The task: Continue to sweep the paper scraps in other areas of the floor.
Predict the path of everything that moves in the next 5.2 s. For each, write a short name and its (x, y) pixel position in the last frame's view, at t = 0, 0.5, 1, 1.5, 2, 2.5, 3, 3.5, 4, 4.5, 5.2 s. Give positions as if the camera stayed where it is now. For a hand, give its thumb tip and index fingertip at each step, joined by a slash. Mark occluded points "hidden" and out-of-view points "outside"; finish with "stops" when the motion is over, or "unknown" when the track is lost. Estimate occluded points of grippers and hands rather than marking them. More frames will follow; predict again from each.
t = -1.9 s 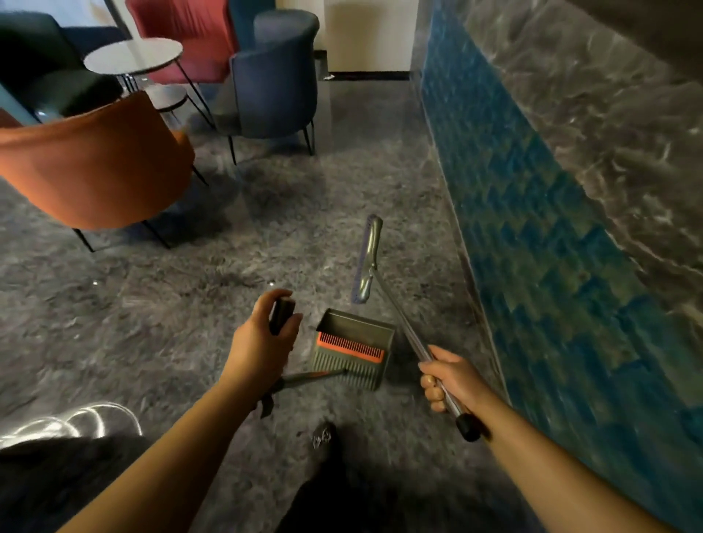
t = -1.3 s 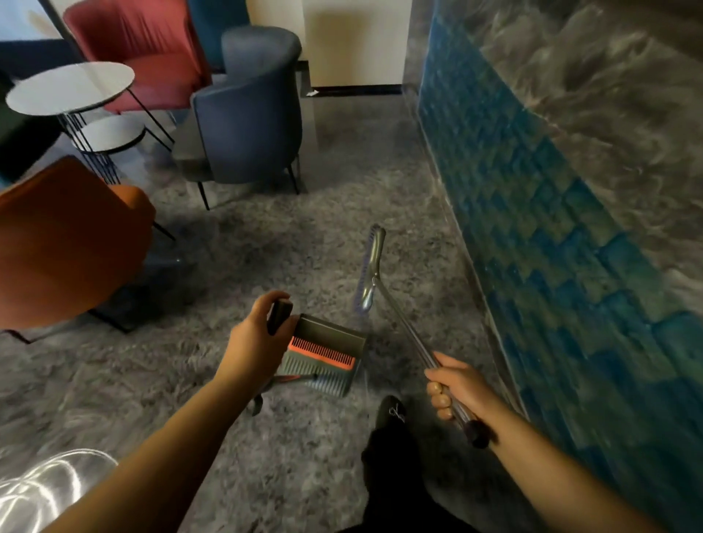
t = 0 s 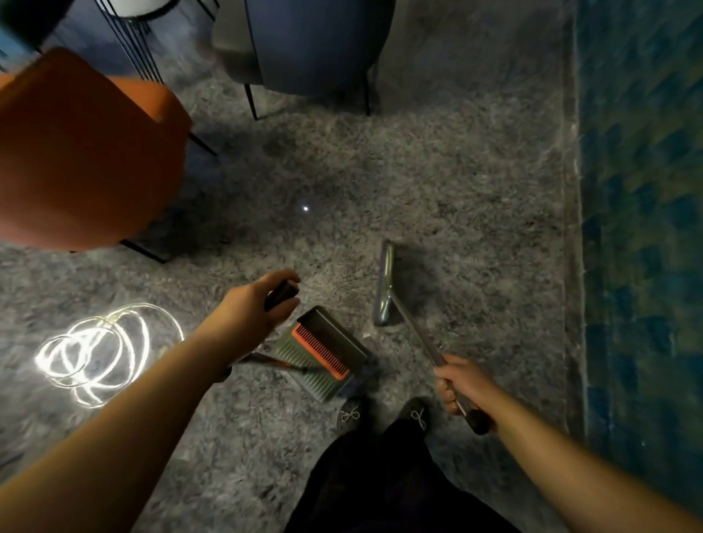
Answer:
green dustpan with orange comb: (319, 353) (313, 342) (405, 175) outside outside outside outside outside outside outside outside
broom with metal handle: (406, 316) (385, 324) (480, 181) (552, 4) outside outside outside outside outside outside outside
left hand: (294, 300)/(298, 276) (301, 276)/(297, 254) (387, 129)/(380, 110) outside outside outside outside outside outside outside outside
right hand: (436, 374)/(427, 363) (413, 375)/(407, 366) (508, 230)/(496, 224) (579, 45)/(571, 45) outside outside outside outside outside outside outside

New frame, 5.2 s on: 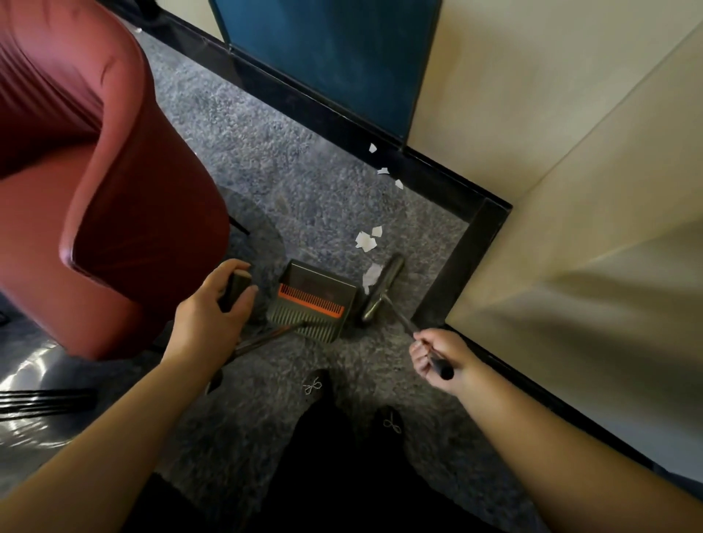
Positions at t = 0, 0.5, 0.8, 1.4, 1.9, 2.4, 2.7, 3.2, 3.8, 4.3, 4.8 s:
green dustpan with orange comb: (311, 302) (273, 257) (272, 240) (290, 146) (279, 81) (284, 78) (304, 57) (309, 41) (293, 31) stops
broom with metal handle: (397, 311) (388, 275) (376, 269) (368, 160) (361, 102) (391, 81) (398, 74) (362, 66) (369, 57) (363, 64) (359, 60)
large white paper scrap: (372, 275) (341, 223) (341, 223) (355, 183) (351, 170) (351, 170) (351, 170) (343, 125) (325, 43) stops
white paper scrap: (366, 241) (366, 241) (366, 241) (350, 197) (339, 170) (339, 170) (339, 170) hidden hidden hidden hidden
left hand: (252, 288)/(249, 268) (233, 232)/(234, 212) (225, 218)/(227, 197) (247, 135)/(246, 113) (238, 65)/(236, 45) (258, 40)/(261, 28) (288, 20)/(291, 8) outside outside outside outside
right hand: (414, 339)/(420, 341) (401, 304)/(403, 304) (380, 292)/(382, 288) (378, 177)/(379, 170) (377, 118)/(378, 109) (404, 103)/(404, 91) (411, 92)/(410, 82) (381, 82)/(377, 77) (384, 65)/(393, 71) (377, 73)/(382, 75) (378, 72)/(382, 76)

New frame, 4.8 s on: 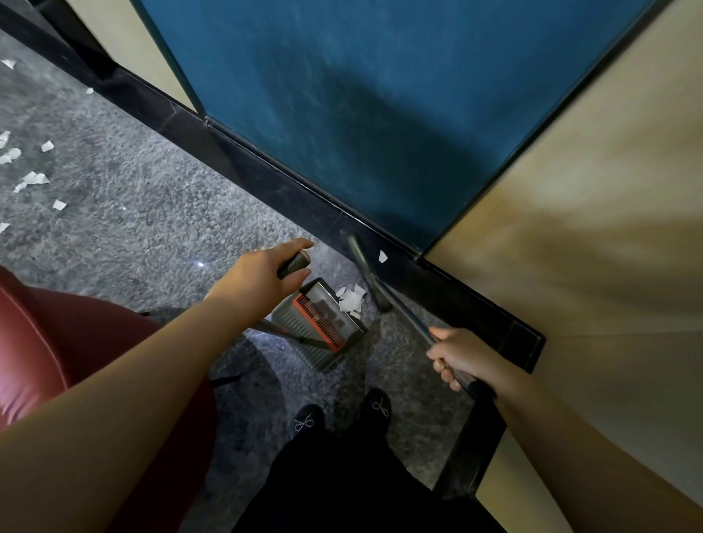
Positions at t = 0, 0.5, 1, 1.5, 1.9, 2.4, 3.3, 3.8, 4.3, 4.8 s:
green dustpan with orange comb: (319, 324) (330, 317) (332, 314) (323, 310) (318, 314) (317, 322) (305, 336) (294, 342) (296, 338) (288, 280)
broom with metal handle: (398, 304) (439, 309) (393, 310) (398, 293) (376, 310) (375, 310) (360, 313) (350, 300) (345, 326) (364, 240)
large white paper scrap: (351, 301) (351, 301) (358, 293) (356, 287) (341, 295) (342, 299) (323, 308) hidden hidden hidden
left hand: (304, 268)/(310, 238) (313, 247)/(312, 219) (310, 251)/(311, 223) (300, 250)/(304, 223) (293, 262)/(298, 234) (297, 269)/(301, 241) (269, 293)/(271, 261) (256, 297)/(257, 264) (255, 290)/(254, 258) (245, 231)/(243, 204)
right hand: (430, 352)/(429, 327) (462, 345)/(459, 342) (429, 347)/(424, 322) (426, 325)/(424, 304) (413, 352)/(408, 326) (400, 345)/(397, 326) (387, 359)/(380, 338) (385, 348)/(381, 320) (387, 374)/(382, 347) (404, 287)/(403, 263)

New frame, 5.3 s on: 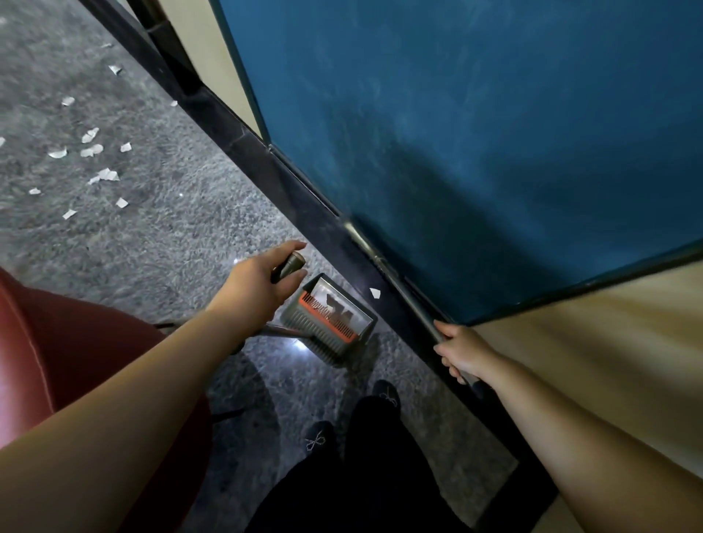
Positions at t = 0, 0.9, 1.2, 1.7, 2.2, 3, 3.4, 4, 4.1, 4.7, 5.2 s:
green dustpan with orange comb: (327, 320) (319, 319) (320, 321) (312, 330) (299, 334) (158, 210) (86, 153) outside outside outside outside
broom with metal handle: (403, 291) (392, 292) (390, 322) (378, 314) (352, 317) (245, 175) (172, 117) (59, 54) (47, 55) outside outside
small white paper scrap: (376, 292) (376, 292) (360, 317) hidden hidden hidden hidden hidden hidden hidden hidden
cluster of white paper scraps: (105, 176) (105, 176) (105, 176) (105, 176) (105, 176) (105, 176) (105, 176) (105, 176) (105, 176) (105, 176) (94, 162)
left hand: (302, 271)/(304, 243) (300, 265)/(303, 238) (303, 268)/(305, 240) (285, 286)/(287, 256) (259, 293)/(255, 261) (89, 185)/(69, 167) (2, 125)/outside outside outside outside outside
right hand: (437, 345)/(435, 319) (429, 339)/(423, 315) (420, 368)/(415, 342) (414, 366)/(406, 338) (399, 362)/(389, 342) (291, 200)/(293, 185) (217, 131)/(219, 124) (110, 54)/(103, 59) (94, 52)/(92, 59) (21, 60)/(29, 71) (9, 33)/(15, 45)

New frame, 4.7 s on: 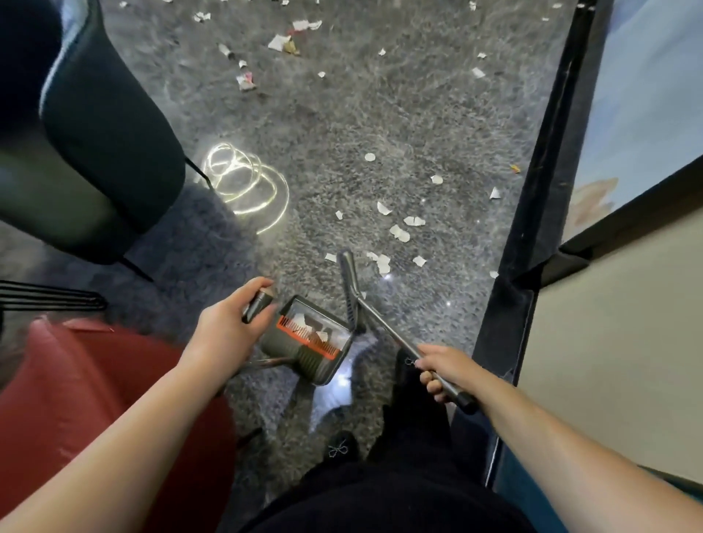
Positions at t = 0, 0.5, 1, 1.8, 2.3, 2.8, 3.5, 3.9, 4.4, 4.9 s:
green dustpan with orange comb: (308, 340) (342, 254) (347, 194) (286, 174) (315, 160) (318, 149) (320, 153) (312, 167) (380, 137) (425, 141)
broom with metal handle: (382, 322) (414, 247) (389, 200) (362, 197) (376, 169) (362, 159) (396, 181) (389, 204) (445, 182) (493, 153)
cluster of white paper scraps: (380, 262) (387, 258) (417, 244) stops
left hand: (276, 309)/(274, 287) (302, 239)/(299, 217) (300, 183)/(300, 161) (258, 163)/(259, 142) (290, 146)/(290, 123) (298, 136)/(297, 115) (300, 132)/(300, 110) (292, 144)/(295, 125) (357, 122)/(363, 97) (412, 110)/(416, 95)
right hand: (419, 365)/(416, 342) (451, 274)/(444, 264) (428, 236)/(423, 226) (386, 229)/(388, 221) (404, 199)/(404, 193) (381, 179)/(378, 176) (421, 209)/(424, 206) (413, 230)/(416, 226) (470, 201)/(470, 199) (513, 182)/(515, 177)

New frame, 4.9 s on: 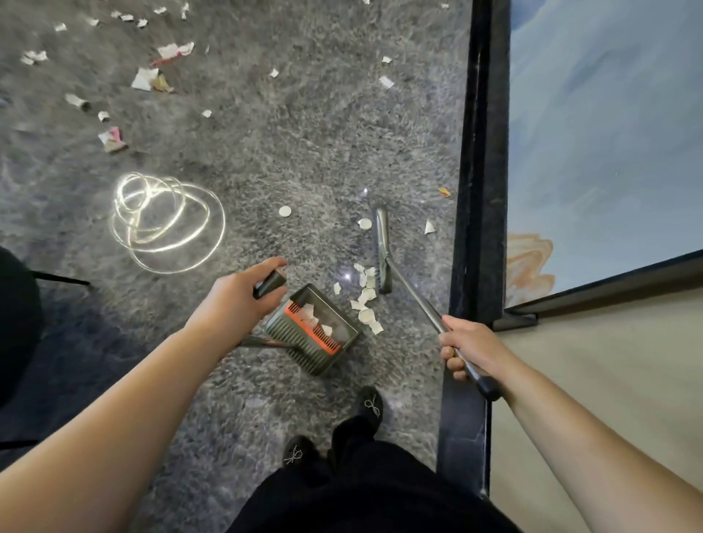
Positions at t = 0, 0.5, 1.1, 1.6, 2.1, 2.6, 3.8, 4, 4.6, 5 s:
green dustpan with orange comb: (312, 329) (298, 310) (270, 313) (262, 324) (265, 325) (260, 326) (230, 317) (238, 318) (235, 328) (226, 333)
broom with metal handle: (410, 288) (383, 282) (323, 319) (370, 324) (354, 345) (314, 325) (296, 318) (318, 310) (329, 332) (314, 334)
cluster of white paper scraps: (366, 299) (360, 295) (308, 308) (293, 312) (294, 313) (289, 315) (269, 314) (276, 315) (272, 321) (268, 323)
left hand: (283, 288)/(285, 259) (279, 243)/(284, 217) (262, 252)/(272, 225) (255, 275)/(272, 251) (250, 274)/(266, 252) (247, 276)/(263, 253) (211, 270)/(222, 241) (216, 277)/(228, 248) (211, 271)/(223, 246) (205, 285)/(214, 258)
right hand: (441, 340)/(443, 314) (407, 318)/(409, 300) (357, 373)/(358, 348) (387, 396)/(399, 366) (357, 401)/(368, 377) (328, 400)/(339, 369) (308, 389)/(322, 362) (329, 389)/(343, 359) (342, 389)/(350, 362) (325, 401)/(338, 373)

